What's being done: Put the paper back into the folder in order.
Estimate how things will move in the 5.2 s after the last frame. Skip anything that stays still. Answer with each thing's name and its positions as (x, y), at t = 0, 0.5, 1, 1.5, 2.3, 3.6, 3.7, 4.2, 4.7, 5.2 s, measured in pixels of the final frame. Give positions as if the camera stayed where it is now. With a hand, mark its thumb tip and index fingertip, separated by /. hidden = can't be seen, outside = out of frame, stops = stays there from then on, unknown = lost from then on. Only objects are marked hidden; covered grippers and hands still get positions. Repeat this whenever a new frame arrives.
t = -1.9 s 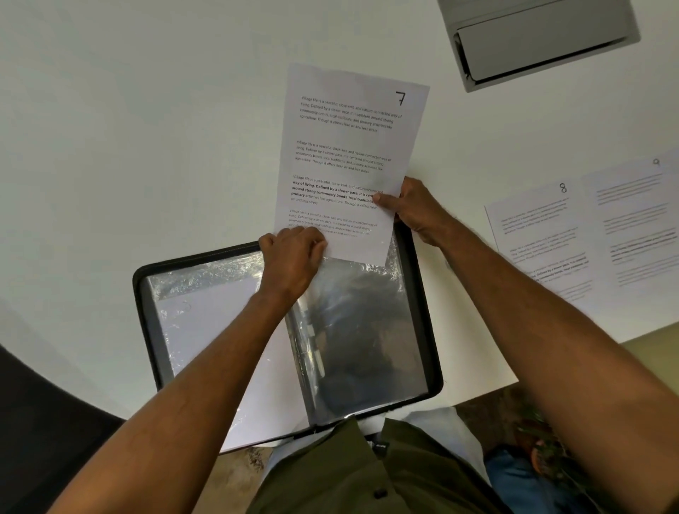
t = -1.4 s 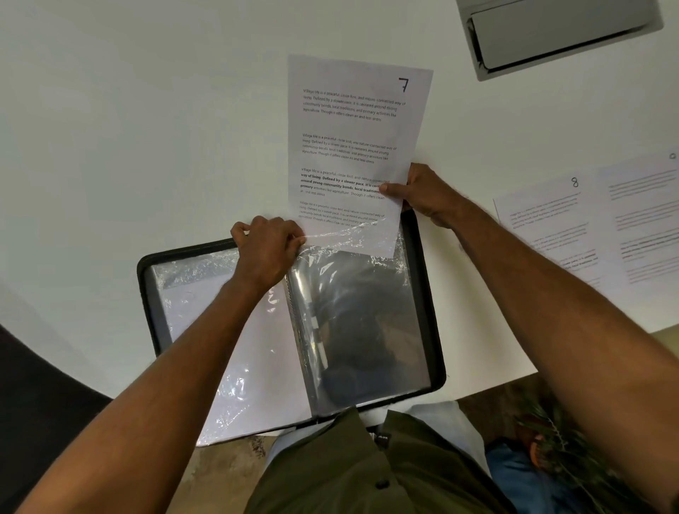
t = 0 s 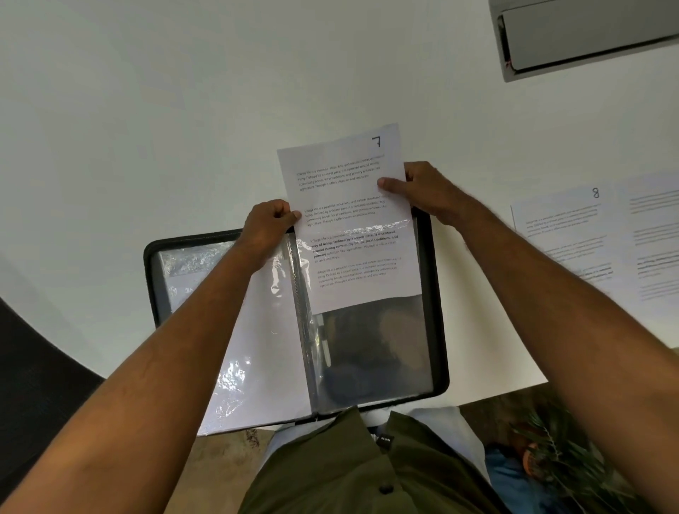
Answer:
printed sheet numbered 7: (350, 220) (354, 259) (357, 265) (358, 272) (363, 294) (369, 325) (369, 325) (364, 328) (283, 336) (257, 337)
clear plastic folder sleeve: (366, 318) (366, 318) (366, 318) (366, 318) (363, 312) (367, 322) (366, 322) (365, 324) (283, 330) (254, 330)
left hand: (295, 213)/(291, 223) (293, 210)/(284, 219) (300, 215)/(294, 217) (292, 213)/(298, 207) (306, 226)/(312, 221) (304, 292)/(303, 248) (302, 315)/(302, 275) (319, 355)/(313, 330) (256, 348)/(276, 345) (188, 360)/(216, 349)
right hand: (380, 185)/(376, 179) (383, 221)/(383, 213) (381, 188)/(366, 179) (381, 198)/(366, 192) (376, 218)/(359, 215) (390, 266)/(405, 223) (397, 283)/(421, 239) (392, 339)/(387, 337) (280, 375)/(277, 362) (252, 391)/(243, 381)

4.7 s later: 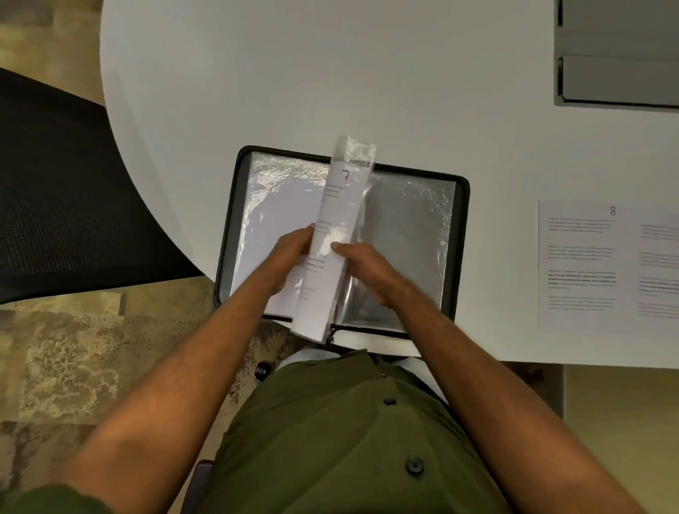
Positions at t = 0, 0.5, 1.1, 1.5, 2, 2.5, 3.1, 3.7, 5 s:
printed sheet numbered 7: (329, 244) (304, 246) (275, 233) stops
printed sheet numbered 8: (580, 265) (580, 265) (580, 265) (580, 265) (580, 265) (563, 259) (569, 256) (539, 266) (458, 226)
clear plastic folder sleeve: (332, 235) (304, 238) (293, 237) (270, 226) stops
left hand: (318, 226)/(329, 235) (263, 220)/(275, 233) (266, 273)/(245, 242) (356, 281)/(356, 257) (500, 273)/(500, 244) (557, 234)/(546, 201) (582, 222)/(552, 202) (537, 259)/(541, 252) (385, 197)/(390, 188)
right hand: (331, 248)/(326, 248) (302, 261)/(292, 260) (376, 267)/(367, 259) (466, 288)/(464, 271) (591, 300)/(606, 283) (566, 300)/(613, 270) (569, 297)/(613, 269) (588, 282)/(606, 268) (483, 240)/(486, 234)

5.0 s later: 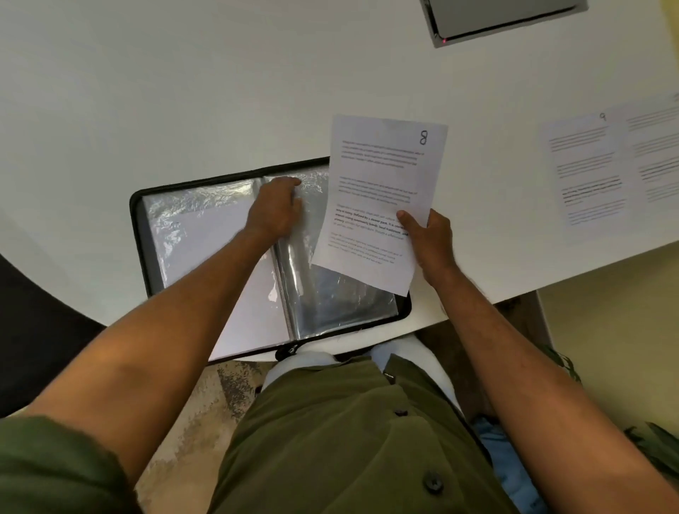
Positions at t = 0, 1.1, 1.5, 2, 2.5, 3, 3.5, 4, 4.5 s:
printed sheet numbered 8: (379, 201) (391, 112) (389, 89) (376, 73) (358, 75) (323, 102) (321, 106) (324, 108) (325, 102)
clear plastic folder sleeve: (334, 291) (333, 243) (335, 236) stops
left hand: (297, 198)/(299, 187) (302, 200)/(305, 193) (314, 173)/(307, 165) (312, 170)/(312, 174) (313, 169)/(312, 177) (311, 167)/(311, 171) (303, 169)/(301, 169) (271, 156)/(264, 152) (270, 158)/(269, 164)
right hand: (401, 212)/(403, 203) (403, 132)/(403, 137) (384, 123)/(391, 121) (372, 113)/(380, 110) (361, 115)/(366, 107) (347, 131)/(346, 121) (350, 130)/(344, 120) (353, 129)/(347, 120) (354, 123)/(352, 115)

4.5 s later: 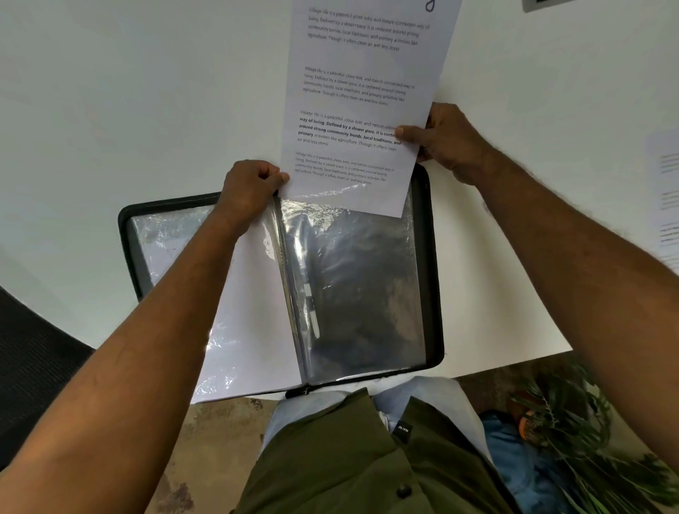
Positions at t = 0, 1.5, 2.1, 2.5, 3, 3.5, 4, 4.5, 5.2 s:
printed sheet numbered 8: (361, 101) (343, 201) (345, 228) (346, 241) (349, 257) (354, 277) (356, 295) (356, 300) (356, 295)
left hand: (284, 175)/(284, 186) (286, 173)/(278, 184) (285, 172)/(278, 179) (288, 180)/(276, 191) (293, 183)/(294, 180) (305, 193)/(300, 191) (310, 200)/(302, 193) (306, 234)/(297, 193) (315, 342)/(310, 307)
right hand: (398, 133)/(396, 117) (382, 170)/(379, 160) (375, 167)/(380, 165) (372, 152)/(360, 143) (374, 170)/(357, 171) (366, 188)/(354, 194) (354, 211)/(365, 212) (369, 215)/(371, 203) (379, 311)/(380, 299)

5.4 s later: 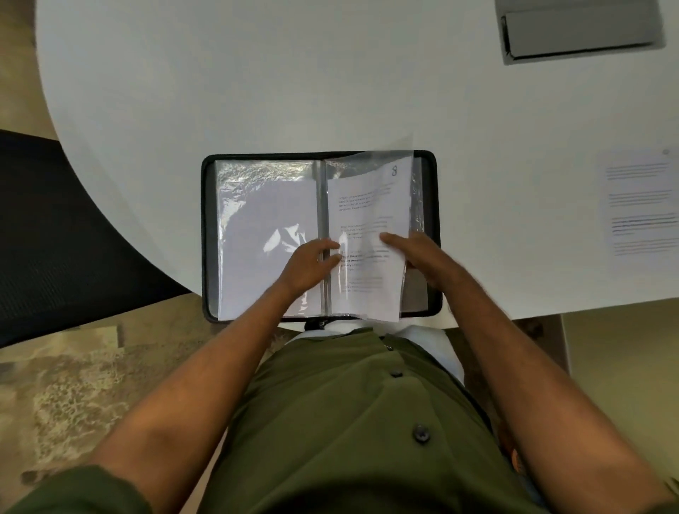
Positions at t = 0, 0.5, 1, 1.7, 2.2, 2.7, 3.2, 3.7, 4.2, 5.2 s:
printed sheet numbered 8: (367, 238) (284, 243) (275, 247) (256, 242) stops
printed sheet numbered 9: (641, 209) (641, 209) (641, 209) (641, 209) (641, 209) (641, 209) (613, 211) (608, 211) (593, 218) (416, 202)
clear plastic folder sleeve: (368, 229) (285, 232) (275, 238) (256, 233) stops
left hand: (340, 253)/(337, 248) (271, 216)/(286, 227) (233, 253)/(240, 263) (252, 281)/(232, 259) (402, 242)/(390, 218) (549, 224)/(540, 197) (613, 188)/(606, 156) (636, 177)/(610, 164) (621, 203)/(609, 194) (399, 189)/(395, 189)
right hand: (379, 236)/(377, 237) (286, 251)/(278, 261) (278, 297)/(278, 288) (345, 277)/(337, 262) (474, 256)/(493, 234) (618, 248)/(640, 233) (643, 241)/outside (635, 240)/outside (627, 244)/(659, 234) (477, 198)/(471, 204)

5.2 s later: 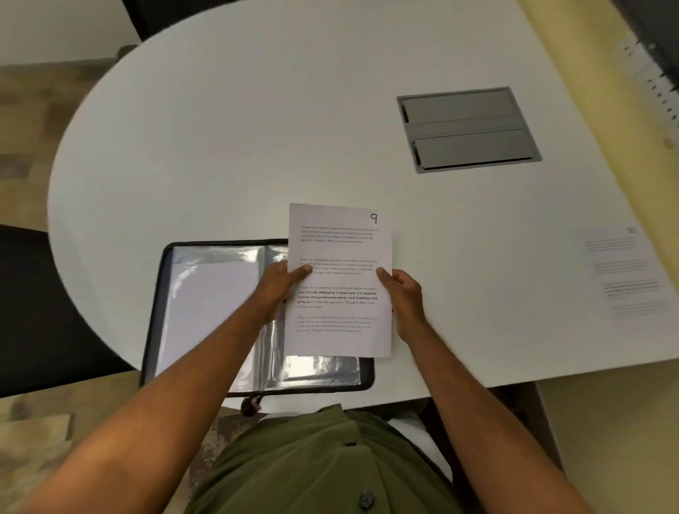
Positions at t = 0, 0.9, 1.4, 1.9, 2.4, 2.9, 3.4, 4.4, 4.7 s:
printed sheet numbered 9: (339, 280) (336, 266) (360, 242) (353, 237) (361, 230) (382, 225) (372, 225) (332, 195) (328, 205)
left hand: (308, 268)/(308, 268) (285, 243)/(290, 244) (287, 274)/(292, 251) (287, 268)/(291, 261) (291, 257)/(288, 256) (301, 250)/(302, 245) (302, 247)/(300, 249) (303, 243)/(303, 248) (303, 240)/(304, 244)
right hand: (374, 275)/(374, 279) (353, 259)/(355, 255) (371, 237)/(372, 232) (364, 230)/(364, 226) (371, 224)/(374, 219) (382, 224)/(385, 225) (358, 233)/(363, 235) (333, 215)/(334, 208) (335, 218)/(335, 212)

